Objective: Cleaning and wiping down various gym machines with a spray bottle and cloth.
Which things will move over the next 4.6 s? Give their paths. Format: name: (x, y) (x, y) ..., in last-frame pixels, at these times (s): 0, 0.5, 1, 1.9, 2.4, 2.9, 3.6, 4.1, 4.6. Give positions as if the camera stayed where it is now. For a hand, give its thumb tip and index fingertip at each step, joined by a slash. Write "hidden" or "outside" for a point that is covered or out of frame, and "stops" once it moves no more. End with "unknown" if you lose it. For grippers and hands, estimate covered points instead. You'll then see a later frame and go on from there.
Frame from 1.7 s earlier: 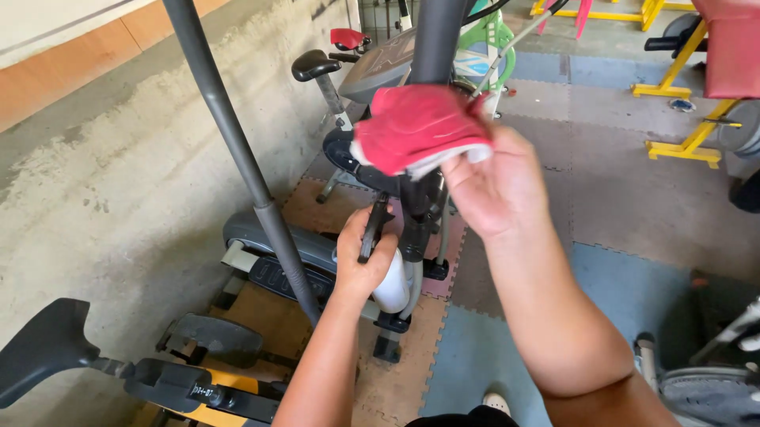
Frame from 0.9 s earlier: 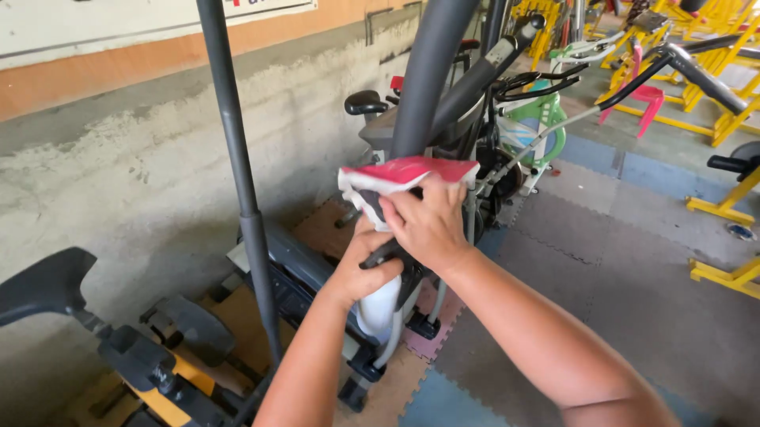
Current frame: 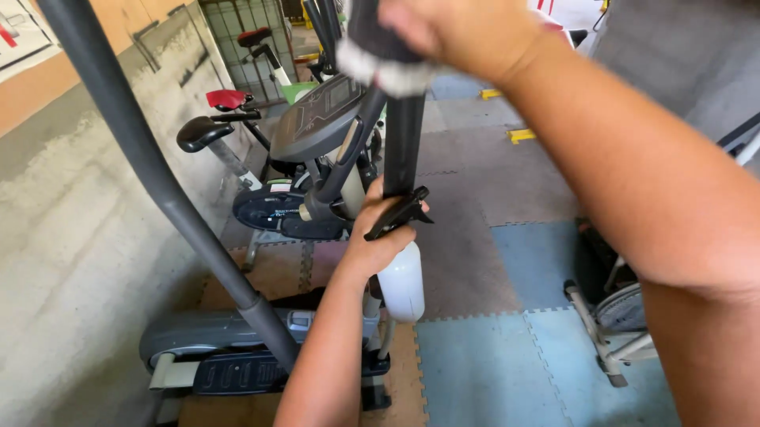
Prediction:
white spray bottle with black trigger: (400, 263) (385, 250) (391, 247) (396, 253) (385, 266) (348, 265) (329, 262) (319, 262) (320, 262)
red, black and white cleaning cloth: (397, 112) (360, 102) (360, 76) (374, 105) (377, 117) (373, 98) outside (366, 186) outside
left hand: (406, 229)/(420, 207) (391, 214)/(404, 194) (394, 212)/(407, 193) (403, 214)/(416, 194) (393, 238)/(405, 217) (357, 232)/(372, 209) (327, 230)/(340, 201) (321, 221)/(334, 195) (319, 221)/(338, 189)

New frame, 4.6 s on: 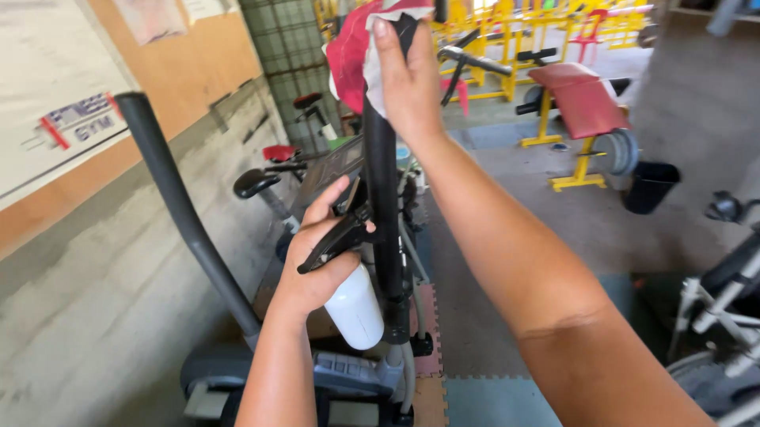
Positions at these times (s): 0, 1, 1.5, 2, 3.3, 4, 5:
white spray bottle with black trigger: (350, 293) (365, 322) (358, 319) (372, 295) (398, 260) (395, 259) (402, 258)
red, black and white cleaning cloth: (366, 53) (304, 93) (312, 239) (389, 171) (327, 100) (341, 121) (358, 67)
left hand: (350, 256)/(368, 227) (354, 289)/(363, 253) (345, 280)/(351, 245) (366, 264)/(372, 236) (384, 236)/(384, 214) (381, 234)/(378, 213) (388, 235)/(386, 214)
right hand: (382, 35)/(384, 31) (317, 77)/(312, 74) (321, 274)/(306, 233) (436, 141)/(361, 143) (340, 81)/(316, 71) (331, 111)/(327, 91) (358, 36)/(332, 33)

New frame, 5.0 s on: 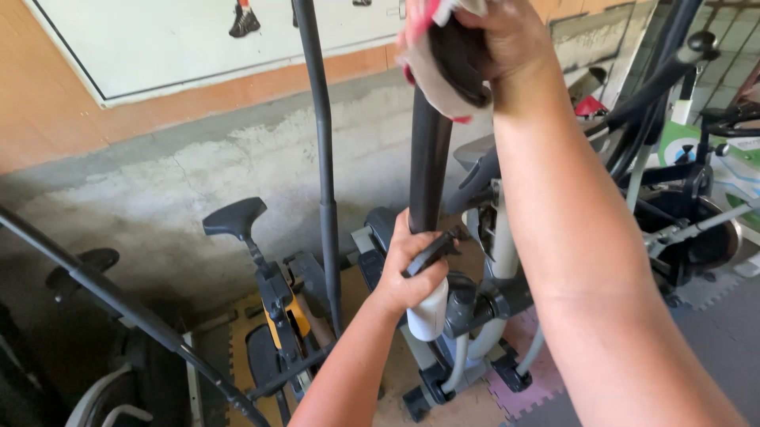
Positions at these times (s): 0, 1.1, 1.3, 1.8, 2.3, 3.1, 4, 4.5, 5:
white spray bottle with black trigger: (426, 299) (424, 338) (442, 333) (465, 328) (408, 335) (410, 257) (403, 231) (427, 226) (429, 226)
red, black and white cleaning cloth: (445, 57) (474, 156) (467, 203) (458, 262) (455, 291) (411, 132) (464, 82) hidden hidden
left hand: (438, 267)/(452, 245) (428, 301)/(439, 276) (437, 295)/(448, 268) (465, 286)/(474, 257) (412, 285)/(419, 262) (410, 219)/(324, 181) (409, 138)/(389, 136) (461, 145)/(438, 157) (468, 147)/(449, 159)
right hand: (449, 13)/(427, 2) (467, 130)/(453, 158) (470, 206)/(448, 192) (441, 261)/(434, 242) (453, 296)/(446, 267) (433, 105)/(422, 97) (460, 57)/(473, 14) unknown

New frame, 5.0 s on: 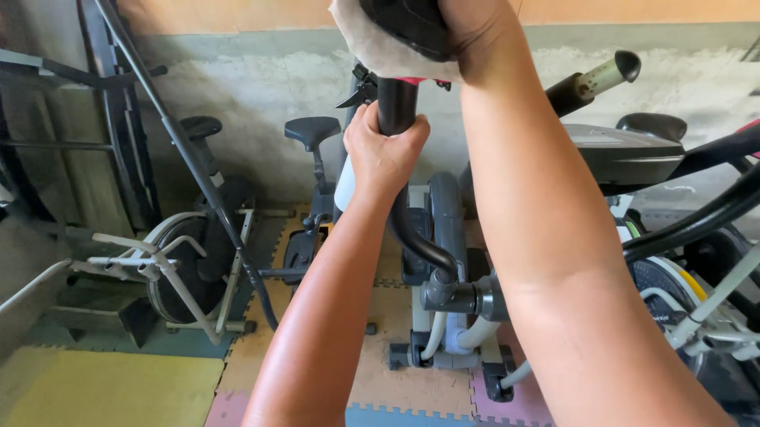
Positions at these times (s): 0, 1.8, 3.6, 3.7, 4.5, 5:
white spray bottle with black trigger: (347, 176) (283, 180) (265, 69) (274, 78) (277, 86) (297, 136)
red, black and white cleaning cloth: hidden (338, 41) outside outside outside outside
left hand: (416, 120)/(397, 125) (348, 151)/(335, 139) outside outside (376, 6)/outside (377, 59)/(340, 41)

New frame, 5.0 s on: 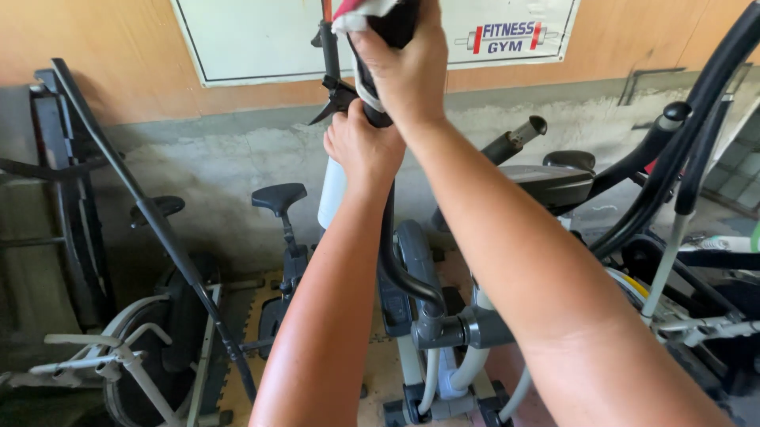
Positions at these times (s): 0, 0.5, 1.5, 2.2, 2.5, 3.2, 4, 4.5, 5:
white spray bottle with black trigger: (334, 180) (316, 190) (326, 205) (344, 262) (357, 305) (379, 404) outside outside outside
red, black and white cleaning cloth: (375, 47) (359, 94) (353, 72) (390, 180) (391, 182) (406, 330) (484, 409) (501, 368) (509, 374)
left hand: (400, 111)/(365, 102) (385, 124)/(357, 112) (397, 146)/(370, 136) (418, 235)/(382, 205) (425, 281)/(379, 250) (423, 380)/(403, 363) outside/(434, 402) outside/(457, 412) (494, 426)/(476, 401)
right hand: (352, 17)/(381, 2) (355, 56)/(346, 69) (336, 43)/(360, 27) (372, 175)/(390, 149) (373, 185)/(393, 156) (397, 339)/(408, 309) (491, 425)/(488, 396) (479, 377)/(498, 347) (495, 390)/(505, 359)

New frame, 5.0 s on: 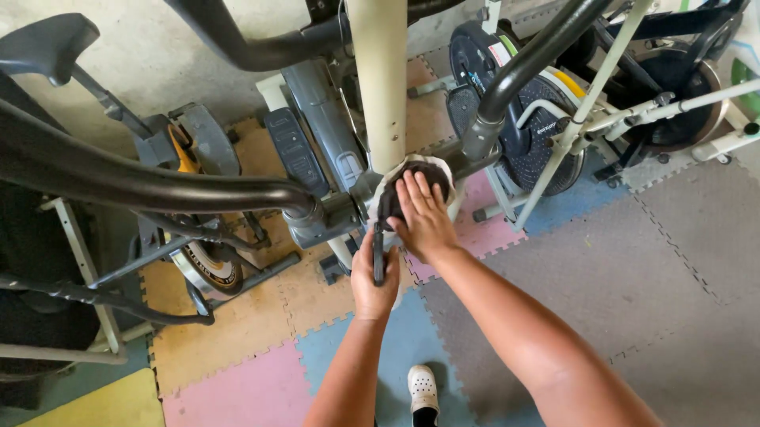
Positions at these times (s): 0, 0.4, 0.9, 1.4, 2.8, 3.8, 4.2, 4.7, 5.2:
white spray bottle with black trigger: (381, 270) (391, 237) (396, 231) (388, 253) (423, 243) (473, 234) (473, 236) (464, 195) (454, 197)
red, black and white cleaning cloth: (411, 192) (425, 174) (419, 173) (431, 193) (454, 160) (467, 162) (465, 158) (485, 143) (445, 140)
left hand: (394, 251)/(374, 230) (399, 229)/(387, 193) (403, 230)/(389, 192) (395, 228)/(387, 196) (428, 225)/(422, 198) (462, 218)/(449, 200) (461, 216)/(449, 199) (465, 185)/(450, 158) (456, 180)/(437, 156)
right hand: (396, 212)/(406, 176) (410, 184)/(410, 157) (410, 144)/(411, 152) (410, 206)/(435, 180) (479, 159)/(483, 162) (453, 177)/(459, 170) (457, 163)/(469, 157) (478, 153)/(486, 146) (455, 174)/(445, 140)

